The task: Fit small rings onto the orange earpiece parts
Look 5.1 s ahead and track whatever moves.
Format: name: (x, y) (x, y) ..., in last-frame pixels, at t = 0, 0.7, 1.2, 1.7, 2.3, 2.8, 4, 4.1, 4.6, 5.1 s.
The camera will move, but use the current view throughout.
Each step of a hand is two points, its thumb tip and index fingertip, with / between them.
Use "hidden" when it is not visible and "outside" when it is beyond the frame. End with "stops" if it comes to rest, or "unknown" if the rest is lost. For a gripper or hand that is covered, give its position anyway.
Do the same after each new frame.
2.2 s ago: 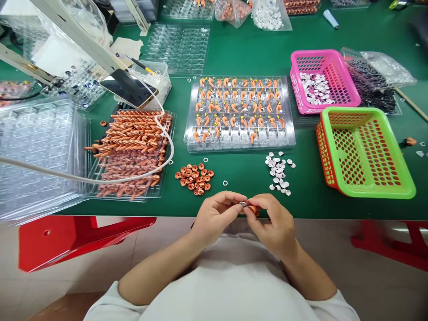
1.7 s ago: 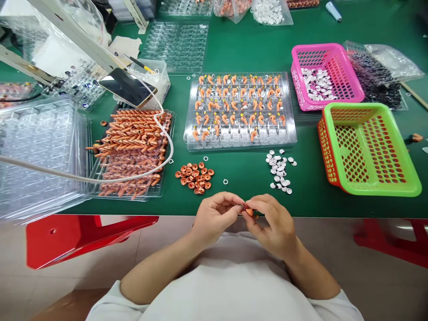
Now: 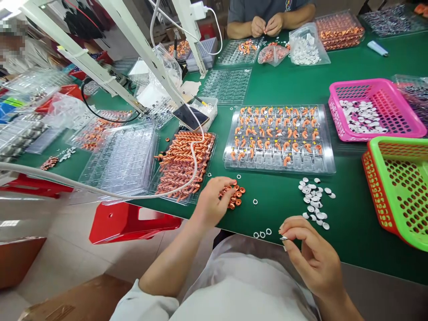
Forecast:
orange earpiece body: (283, 239) (284, 228) (284, 226) (288, 233) (286, 232) (286, 234) (279, 230) (278, 230) (275, 233) (274, 227)
round copper-orange earpiece cap: hidden hidden (281, 213) (278, 222) (275, 227) (280, 229) (275, 226) (275, 225) (273, 230) (275, 229)
left hand: (234, 190)/(238, 184) (244, 183)/(245, 183) (282, 215)/(286, 210) (279, 227)/(282, 221) (282, 232)/(286, 228) (282, 231)/(291, 229) (275, 229)/(278, 224) (274, 230)/(278, 225) (273, 234)/(280, 230) (276, 232)/(277, 227)
right hand: (287, 242)/(285, 243) (291, 235)/(290, 237) (288, 234)/(287, 230) (292, 230)/(288, 232) (290, 229)/(288, 234) (288, 229)/(287, 235) (280, 226)/(282, 229) (281, 226)/(281, 229) (279, 229)/(279, 234) (277, 227)/(279, 233)

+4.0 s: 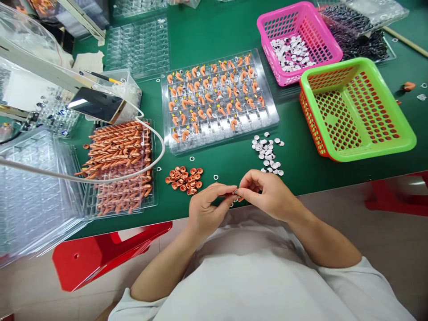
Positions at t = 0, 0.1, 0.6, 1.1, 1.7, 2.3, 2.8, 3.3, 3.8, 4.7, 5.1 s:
orange earpiece body: (239, 195) (238, 195) (235, 199) (233, 195) (241, 191) (244, 190) (241, 188) (241, 188) (241, 189) (233, 195) (235, 184)
round copper-orange earpiece cap: (235, 193) (234, 193) (232, 198) (233, 196) (235, 194) (238, 194) (239, 194) (238, 193) (239, 198) (235, 206) (236, 191)
left hand: (236, 195)/(237, 190) (236, 197)/(237, 191) (234, 201)/(238, 195) (235, 199)/(237, 193) (238, 191)/(237, 186) (240, 197)/(241, 193) (238, 194)/(242, 191) (236, 193)/(241, 191) (232, 195)/(236, 178) (234, 200)/(241, 192) (237, 188)/(239, 178)

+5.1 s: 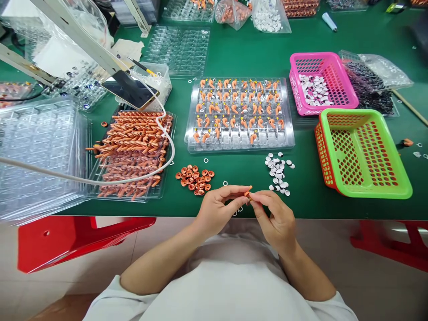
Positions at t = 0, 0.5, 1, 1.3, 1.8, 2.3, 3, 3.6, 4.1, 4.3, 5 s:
round copper-orange earpiece cap: (247, 202) (253, 203) (254, 203) (254, 203) (253, 207) (250, 212) (248, 210) (247, 209) (244, 203) (246, 203) (248, 201)
left hand: (249, 199)/(251, 190) (255, 199)/(256, 192) (254, 198)/(257, 193) (253, 200)/(259, 192) (252, 202)/(260, 194) (253, 204)/(259, 201) (248, 204)/(254, 200) (247, 203)/(252, 199) (246, 198)/(248, 193) (248, 196)/(250, 192) (250, 195)/(252, 190)
right hand: (256, 204)/(250, 199) (261, 205)/(257, 200) (259, 207)/(255, 203) (260, 204)/(257, 201) (260, 205)/(254, 202) (257, 202)/(256, 205) (253, 203)/(251, 206) (253, 202)/(251, 207) (249, 211)/(249, 203) (250, 210)/(244, 204) (256, 203)/(251, 196)

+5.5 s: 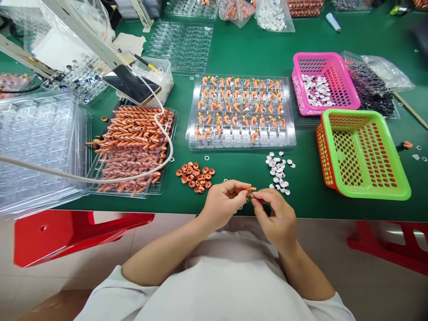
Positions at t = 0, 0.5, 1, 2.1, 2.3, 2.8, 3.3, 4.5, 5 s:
orange earpiece body: (250, 191) (253, 191) (255, 189) (251, 199) (253, 201) stops
round copper-orange earpiece cap: (249, 198) (251, 205) (251, 204) (252, 208) (251, 209) (251, 211) (251, 212) hidden hidden
left hand: (250, 193)/(252, 189) (250, 193)/(255, 187) (249, 197)/(260, 185) (249, 203)/(258, 203) (249, 204)/(255, 204) (250, 209)/(256, 208) (249, 208)/(256, 208) (248, 208)/(254, 209) (246, 207)/(254, 208)
right hand: (255, 202)/(252, 197) (255, 197)/(255, 192) (256, 199)/(257, 193) (257, 205)/(252, 200) (257, 206)/(253, 200) (258, 209)/(255, 201) (259, 209)/(255, 201) (255, 211)/(252, 203) (255, 212)/(252, 202)

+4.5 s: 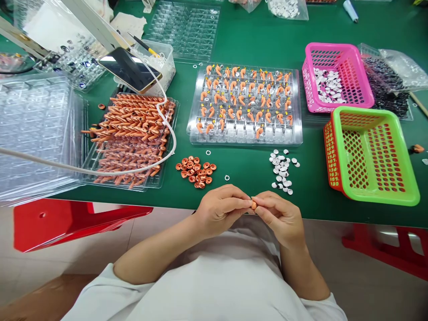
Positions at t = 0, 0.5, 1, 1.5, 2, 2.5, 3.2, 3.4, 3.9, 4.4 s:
orange earpiece body: (253, 204) (254, 204) (254, 205) (252, 203) (252, 204) (254, 198) (253, 195) stops
left hand: (250, 207)/(256, 208) (248, 206)/(256, 208) (247, 208)/(256, 209) (247, 207)/(255, 208) (246, 209)/(253, 210) (247, 201)/(254, 201) (254, 196)/(253, 193) (254, 197)/(253, 194) (253, 194)/(252, 192) (256, 205)/(253, 200)
right hand: (257, 210)/(254, 202) (256, 211)/(254, 201) (256, 210)/(254, 202) (254, 211)/(248, 201) (254, 211)/(248, 201) (255, 204)/(251, 197) (256, 202)/(251, 191) (256, 204)/(250, 192) (258, 205)/(250, 192) (258, 203)/(257, 193)

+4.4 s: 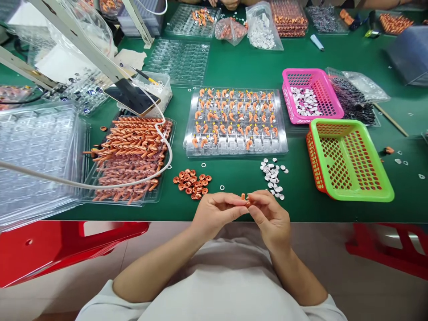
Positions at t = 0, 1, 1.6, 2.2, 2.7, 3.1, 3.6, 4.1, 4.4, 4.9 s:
left hand: (248, 211)/(245, 205) (246, 206)/(245, 204) (248, 205)/(248, 191) (250, 208)/(249, 205) (248, 203)/(247, 200) (247, 200)/(245, 197) (246, 200)/(243, 197) (247, 201)/(246, 200) (248, 201)/(247, 201) (244, 199)/(243, 201)
right hand: (251, 208)/(249, 200) (252, 207)/(247, 201) (253, 208)/(246, 205) (255, 212)/(248, 212) (252, 209)/(250, 204) (250, 206)/(250, 200) (251, 207)/(249, 198) stops

